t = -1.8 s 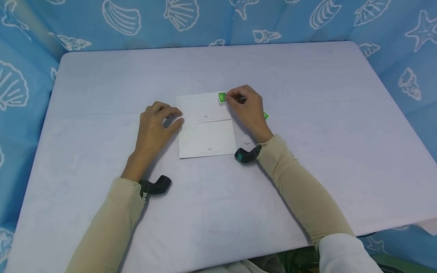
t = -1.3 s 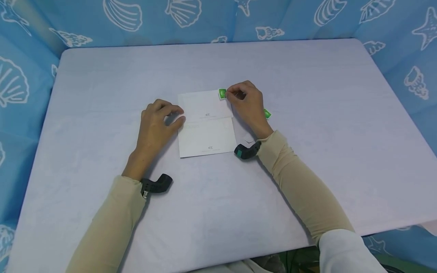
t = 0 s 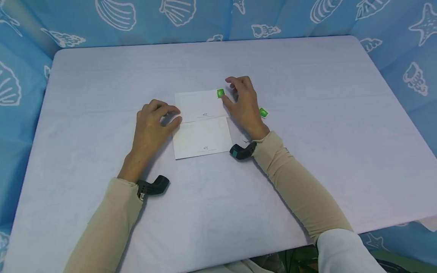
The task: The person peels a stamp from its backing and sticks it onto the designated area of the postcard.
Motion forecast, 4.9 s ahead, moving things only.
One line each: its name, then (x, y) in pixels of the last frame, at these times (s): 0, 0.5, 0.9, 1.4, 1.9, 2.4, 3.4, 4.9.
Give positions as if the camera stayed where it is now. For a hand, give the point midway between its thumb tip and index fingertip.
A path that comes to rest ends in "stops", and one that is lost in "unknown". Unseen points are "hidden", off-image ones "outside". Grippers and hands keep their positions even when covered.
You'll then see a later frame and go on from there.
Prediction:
right hand: (228, 91) (223, 99) (225, 94) (224, 99) (223, 100) (227, 102) (250, 110) (268, 117)

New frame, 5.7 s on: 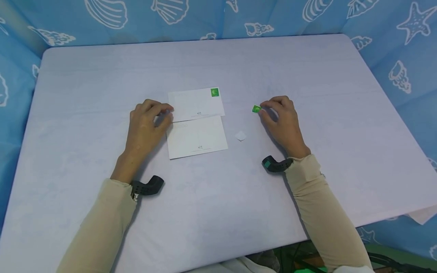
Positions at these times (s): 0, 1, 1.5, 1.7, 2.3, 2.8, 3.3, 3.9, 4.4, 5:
green postage stamp: (257, 109) (260, 107) (257, 109) (254, 110) (249, 112) (247, 113) (243, 115) (239, 117) (236, 120) (233, 121)
left hand: (177, 114) (176, 116) (180, 120) (180, 121) (191, 128) (193, 130) (193, 129) (196, 131) (198, 132) (199, 133)
right hand: (262, 111) (269, 109) (265, 109) (262, 110) (258, 112) (256, 114) (253, 116) (248, 118) (245, 119) (243, 121)

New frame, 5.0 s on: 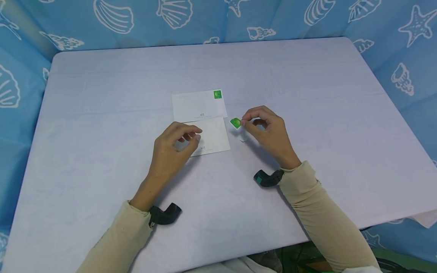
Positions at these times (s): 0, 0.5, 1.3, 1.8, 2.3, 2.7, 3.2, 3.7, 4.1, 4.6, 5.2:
green postage stamp: (236, 123) (234, 124) (233, 125) (231, 126) (231, 126) (229, 128) (228, 129) (225, 131) (222, 134) (218, 138) (214, 138)
left hand: (202, 134) (203, 135) (204, 135) (204, 136) (205, 136) (205, 137) (206, 137) (209, 138) (211, 140) stops
right hand: (245, 123) (243, 124) (242, 125) (241, 126) (241, 127) (240, 128) (238, 129) (235, 131) (233, 133) (227, 138) (224, 141)

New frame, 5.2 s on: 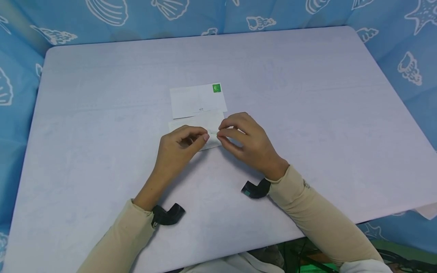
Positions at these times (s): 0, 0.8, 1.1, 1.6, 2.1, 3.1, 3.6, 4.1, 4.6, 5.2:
white stamp backing paper: hidden hidden hidden hidden (217, 133) (234, 121) (237, 124) (239, 126) (240, 126) (243, 130)
right hand: (223, 136) (219, 136) (218, 139) (220, 137) (224, 135) (241, 122) (244, 124) (247, 123) (248, 123) (251, 119)

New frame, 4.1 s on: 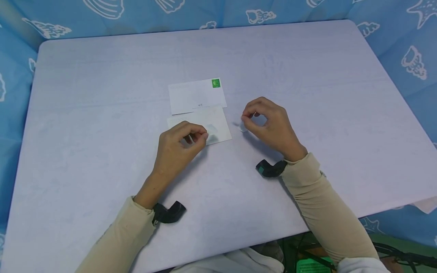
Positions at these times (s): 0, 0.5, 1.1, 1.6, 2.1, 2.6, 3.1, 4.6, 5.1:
green postage stamp: (210, 129) (211, 129) (210, 129) (210, 129) (210, 131) (212, 130) (216, 128) (221, 124) (221, 123)
left hand: (209, 135) (209, 135) (209, 136) (209, 135) (210, 136) (210, 135) (199, 129) (184, 130) (184, 135)
right hand: (247, 120) (248, 120) (251, 116) (230, 127) (219, 134) (223, 130) (226, 128) (230, 124) (231, 123)

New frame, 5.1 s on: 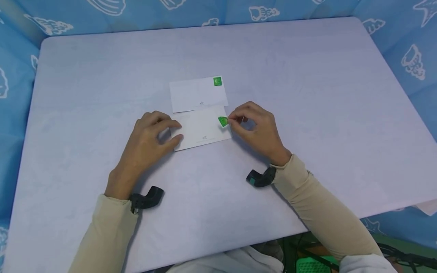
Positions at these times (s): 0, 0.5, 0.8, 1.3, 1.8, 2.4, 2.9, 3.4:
green postage stamp: (223, 122) (226, 113) (223, 111) (220, 111) stops
right hand: (232, 122) (235, 114) (232, 111) (230, 114) (230, 114) (231, 109) (224, 117) (224, 117)

